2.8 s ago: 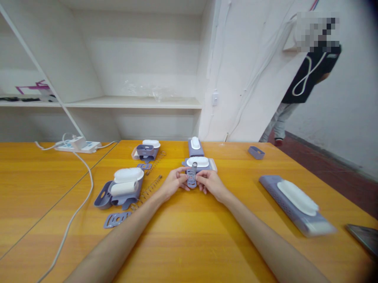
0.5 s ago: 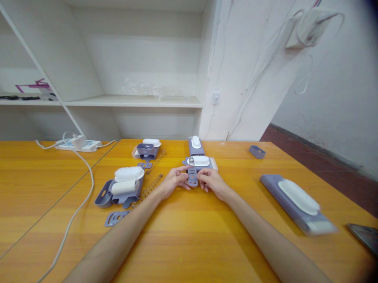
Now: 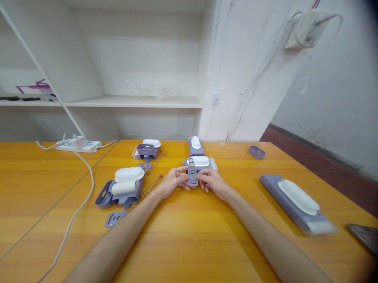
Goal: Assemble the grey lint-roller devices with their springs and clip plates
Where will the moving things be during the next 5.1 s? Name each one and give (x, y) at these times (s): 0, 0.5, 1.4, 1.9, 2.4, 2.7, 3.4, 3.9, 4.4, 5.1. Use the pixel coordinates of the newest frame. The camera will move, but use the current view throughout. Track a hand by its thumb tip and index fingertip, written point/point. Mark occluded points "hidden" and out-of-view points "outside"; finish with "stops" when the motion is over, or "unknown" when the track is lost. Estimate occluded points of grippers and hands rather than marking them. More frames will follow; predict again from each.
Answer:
left hand: (191, 177)/(192, 167) (192, 179)/(193, 167) (192, 177)/(193, 167) (192, 177)/(192, 167) (190, 174)/(187, 163) (191, 171)/(188, 168) (191, 171)/(187, 169) (190, 169)/(188, 169) (190, 170)/(192, 170) (191, 169)/(192, 178)
right hand: (196, 176)/(198, 178) (196, 177)/(198, 178) (197, 176)/(198, 181) (196, 175)/(198, 180) (195, 177)/(193, 171) (194, 183)/(193, 168) (191, 182)/(191, 173) (192, 180)/(191, 172) (194, 177)/(193, 173) (224, 151)/(224, 147)

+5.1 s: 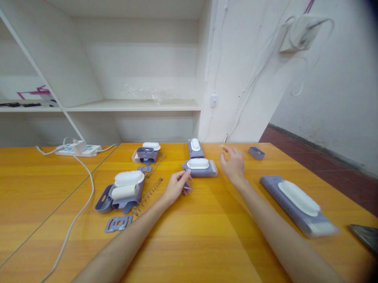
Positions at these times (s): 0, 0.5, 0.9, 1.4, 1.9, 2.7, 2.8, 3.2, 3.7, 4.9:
grey clip plate with coil spring: (188, 186) (188, 187) (187, 187) (188, 188) (185, 189) (225, 150) (223, 152) (212, 158) (208, 162) (207, 165)
grey plastic end cap: (256, 153) (255, 151) (247, 154) (237, 148) (198, 187) stops
left hand: (190, 172)/(191, 181) (190, 172)/(191, 181) (190, 173)/(191, 181) (190, 173)/(191, 182) (188, 173)/(191, 182) (194, 178)/(191, 176) (201, 186)/(196, 177) (203, 196)/(200, 186) (203, 196)/(200, 181) (203, 195)/(199, 180)
right hand: (223, 153)/(223, 148) (246, 157)/(247, 154) (248, 157)/(248, 154) (235, 150)/(239, 146) (201, 180)/(198, 174) (210, 169)/(208, 166) (209, 170)/(208, 166) (202, 179)/(203, 174) (199, 181)/(201, 177) (200, 184)/(201, 182)

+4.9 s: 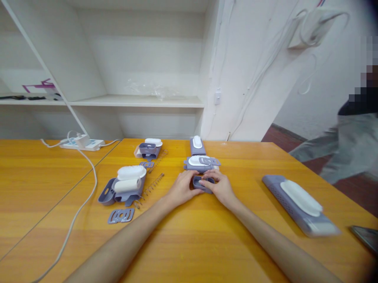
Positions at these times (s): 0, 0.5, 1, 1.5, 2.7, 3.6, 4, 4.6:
grey clip plate with coil spring: (209, 162) (186, 141) (205, 161) (197, 161) (196, 158) (197, 160) (198, 162) (191, 166)
grey plastic end cap: (202, 184) (194, 171) (178, 171) (173, 168) (177, 169) stops
grey lint-roller body with white top: (200, 164) (201, 162) (201, 165) (211, 167) (220, 160) (220, 164) (221, 165) (217, 166)
left hand: (204, 192)/(201, 176) (193, 174)/(189, 166) (174, 161)/(176, 162) (167, 160)/(171, 161) (174, 160)/(173, 162) (171, 160)/(172, 163) (172, 161)/(173, 161) (175, 161)/(176, 161)
right hand: (201, 181)/(202, 179) (215, 171)/(213, 164) (206, 176)/(212, 157) (216, 177)/(219, 161) (230, 170)/(229, 158) (230, 162)/(225, 156) (232, 161)/(227, 155) (230, 162)/(229, 157)

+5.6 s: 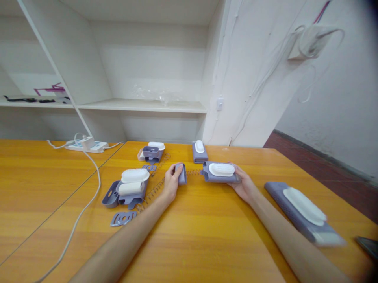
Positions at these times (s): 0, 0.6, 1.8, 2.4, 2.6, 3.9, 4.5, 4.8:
grey plastic end cap: (182, 175) (186, 176) (184, 179) (187, 173) (181, 170) (224, 216) (239, 204) (247, 182)
grey lint-roller body with white top: (222, 173) (209, 176) (203, 180) (205, 177) (199, 178) (215, 194) (229, 183) (240, 167)
left hand: (182, 166)/(182, 164) (188, 168)/(189, 165) (189, 171)/(189, 167) (188, 170)/(185, 164) (185, 167)/(181, 164) (192, 173)/(194, 175) (191, 171)/(191, 180) (191, 171)/(191, 179)
right hand: (232, 168)/(231, 163) (222, 171)/(221, 168) (218, 177)/(218, 168) (221, 172)/(220, 169) (211, 182)/(213, 174) (223, 179)/(219, 167) (229, 190)/(224, 167) (235, 171)/(240, 156)

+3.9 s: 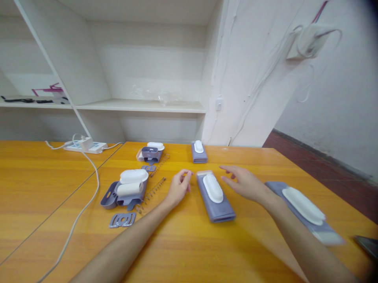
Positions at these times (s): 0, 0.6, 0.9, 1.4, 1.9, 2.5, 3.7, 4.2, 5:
grey plastic end cap: (223, 217) (238, 204) (246, 182) (248, 166) hidden hidden (244, 163) (244, 163) (240, 163)
grey lint-roller body with white top: (214, 194) (228, 184) (239, 168) (245, 156) (243, 154) (235, 153) stops
right hand: (222, 179)/(218, 167) (228, 190)/(223, 167) (234, 171)/(239, 156) (240, 158)/(247, 153) (240, 155)/(247, 150) (232, 154)/(239, 150) (271, 187)/(276, 173) (273, 192)/(281, 186) (235, 155)/(242, 148)

